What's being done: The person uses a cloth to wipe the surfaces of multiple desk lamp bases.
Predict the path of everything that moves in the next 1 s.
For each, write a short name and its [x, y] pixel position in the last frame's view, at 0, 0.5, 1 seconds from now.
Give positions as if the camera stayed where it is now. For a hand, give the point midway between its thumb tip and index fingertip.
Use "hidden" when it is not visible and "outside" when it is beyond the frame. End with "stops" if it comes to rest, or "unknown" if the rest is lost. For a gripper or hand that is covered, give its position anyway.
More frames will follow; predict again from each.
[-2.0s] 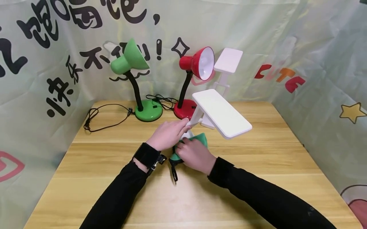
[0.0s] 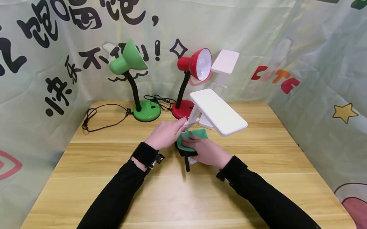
green cloth with black trim: [189, 140] [198, 156] [188, 139]
right hand: [193, 151] [204, 166] [190, 148]

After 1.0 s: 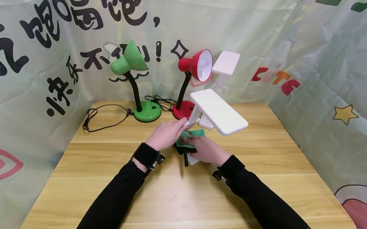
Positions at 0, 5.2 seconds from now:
green cloth with black trim: [188, 139] [207, 136]
right hand: [191, 148] [205, 126]

